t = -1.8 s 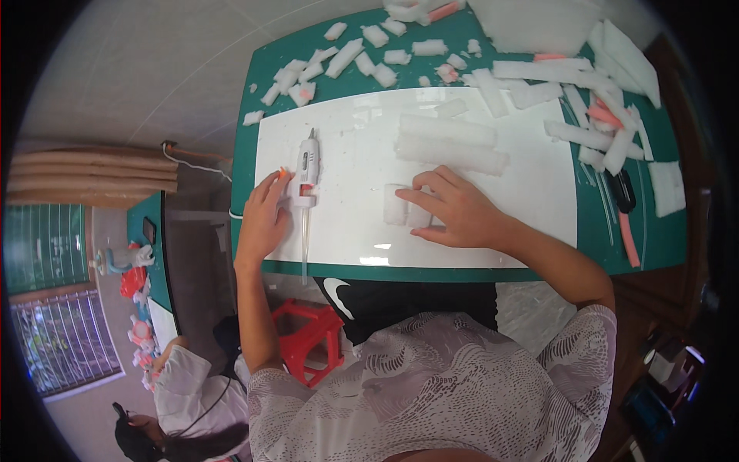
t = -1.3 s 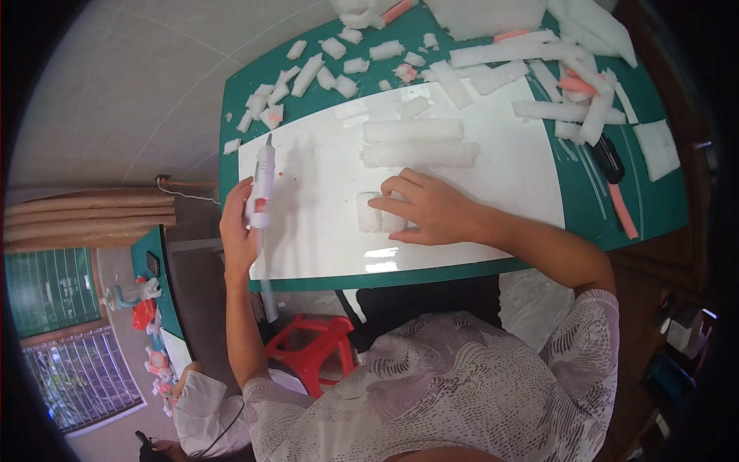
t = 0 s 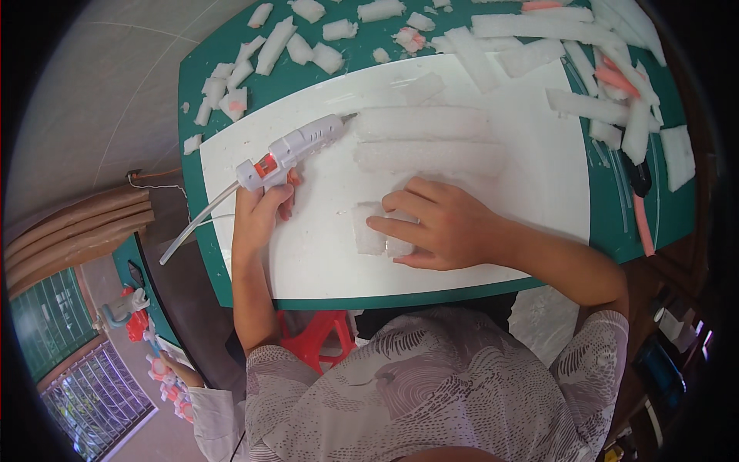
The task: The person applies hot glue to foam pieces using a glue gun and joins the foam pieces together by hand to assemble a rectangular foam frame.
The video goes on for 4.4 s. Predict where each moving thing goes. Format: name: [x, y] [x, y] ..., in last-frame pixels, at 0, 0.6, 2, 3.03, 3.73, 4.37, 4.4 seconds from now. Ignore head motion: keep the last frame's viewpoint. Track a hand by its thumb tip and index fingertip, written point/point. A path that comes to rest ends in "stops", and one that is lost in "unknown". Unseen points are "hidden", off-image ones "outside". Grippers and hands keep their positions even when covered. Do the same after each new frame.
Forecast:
white hot glue gun: [286, 150] [283, 156] [376, 93] [378, 92] [264, 179] [283, 201] [283, 201]
short white foam block: [367, 229] [367, 229] [367, 229] [367, 229] [367, 229] [377, 208] [380, 209]
short white foam block: [398, 236] [398, 236] [398, 236] [398, 236] [398, 236] [413, 211] [414, 210]
left hand: [285, 189]/[294, 179] [279, 195]/[290, 182] [352, 132]/[362, 128] [354, 129]/[365, 113] [251, 215]/[254, 182] [389, 229]/[374, 185] [392, 227]/[378, 184]
right hand: [406, 256]/[378, 226] [404, 255]/[378, 225] [391, 252]/[369, 223] [391, 253]/[370, 225] [397, 250]/[366, 222] [418, 224]/[394, 197] [420, 224]/[396, 199]

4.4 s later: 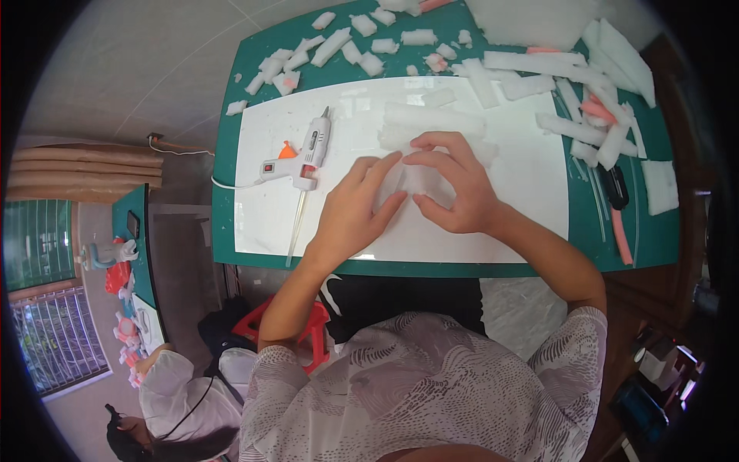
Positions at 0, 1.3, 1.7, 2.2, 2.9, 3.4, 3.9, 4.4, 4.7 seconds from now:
short white foam block: [393, 179] [358, 91] [372, 86] [381, 93] [381, 102] [385, 110] stops
short white foam block: [421, 179] [522, 89] [500, 117] [492, 127] [488, 129] stops
left hand: [399, 198]/[395, 159] [355, 106]/[360, 76] [367, 105]/[374, 73] [377, 113]/[386, 83] [380, 118]/[387, 93] [380, 127]/[392, 104] stops
right hand: [423, 196]/[409, 163] [524, 102]/[525, 65] [500, 134]/[501, 96] [494, 143]/[488, 109] [491, 142]/[486, 112] stops

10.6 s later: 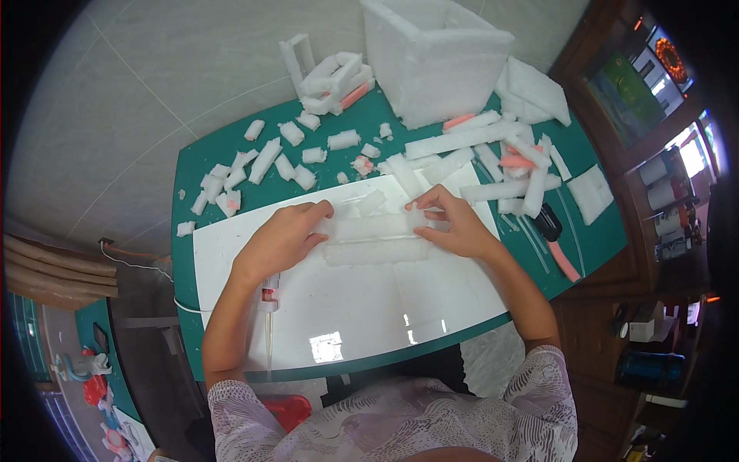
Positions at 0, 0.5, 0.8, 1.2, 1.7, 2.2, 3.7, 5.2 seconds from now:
white hot glue gun: [270, 286] [270, 286] [270, 286] [270, 286] [270, 286] [259, 269] [259, 251] [255, 258]
short white foam block: hidden [419, 220] [419, 219] [417, 220] [416, 215] [404, 207] [411, 210] [411, 211]
left hand: [324, 238]/[327, 217] [324, 239]/[328, 216] [325, 239]/[329, 216] [324, 239]/[330, 215] [318, 237]/[328, 192] [232, 285]/[236, 257] [269, 269]/[273, 260] [266, 276]/[271, 266]

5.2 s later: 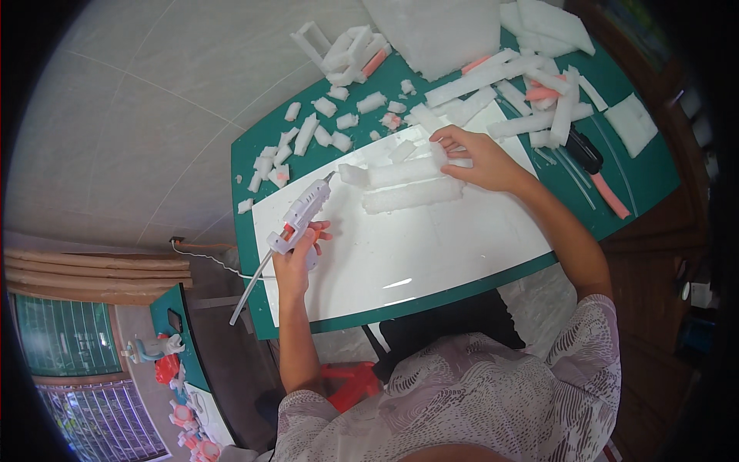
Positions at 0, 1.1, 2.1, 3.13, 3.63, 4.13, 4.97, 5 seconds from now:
white hot glue gun: [300, 215] [266, 201] [355, 184] [294, 195] [330, 211] stops
short white foam block: [353, 176] [353, 176] [349, 170] [308, 204] [292, 219] stops
short white foam block: [441, 155] [439, 155] [437, 156] [397, 157] [379, 180] stops
long white foam strip: [403, 172] [403, 172] [410, 171] [353, 193] [348, 207] [342, 206] [326, 207] [325, 207]
left hand: [312, 229]/[317, 222] [273, 216]/[277, 203] [361, 205]/[368, 192] [297, 214]/[308, 200] [330, 228]/[340, 225] [329, 229]/[339, 231] stops
right hand: [447, 170]/[434, 142] [444, 169]/[432, 142] [441, 171]/[436, 147] [404, 169]/[399, 149] [382, 190]/[378, 169] [378, 193]/[375, 173] unknown

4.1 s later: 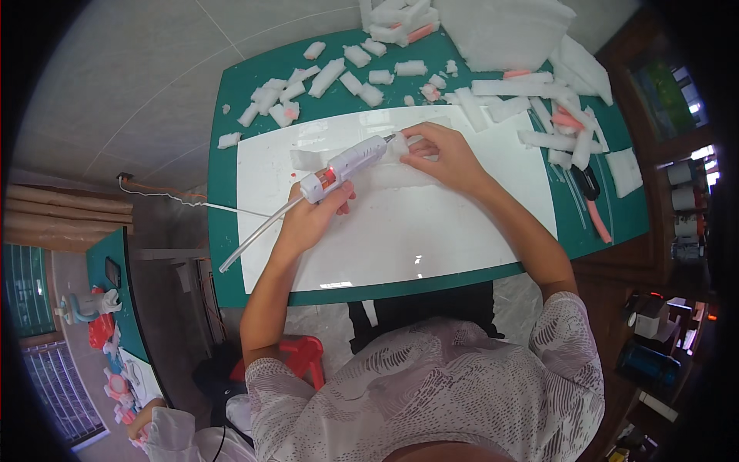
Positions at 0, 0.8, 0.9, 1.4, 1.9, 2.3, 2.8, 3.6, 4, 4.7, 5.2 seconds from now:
white hot glue gun: [342, 167] [341, 168] [342, 168] [346, 175] [345, 183] [292, 165] [260, 165] [278, 169] stops
long white foam strip: [372, 162] [352, 158] [351, 158] [339, 156] [345, 155] [356, 154] [352, 156] [356, 153] [355, 154] [358, 156] [364, 156]
long white foam strip: [401, 177] [401, 177] [401, 177] [401, 177] [401, 177] [401, 177] [401, 177] [412, 174] [416, 175] [413, 219] [342, 122]
left hand: [345, 185]/[351, 190] [348, 187]/[347, 189] [348, 187]/[346, 188] [348, 194]/[344, 194] [343, 201]/[340, 180] [304, 179]/[296, 162] [260, 176]/[248, 166] [403, 211]/[421, 189] [415, 200]/[440, 175] [416, 239]/[444, 214] [341, 142]/[378, 113]

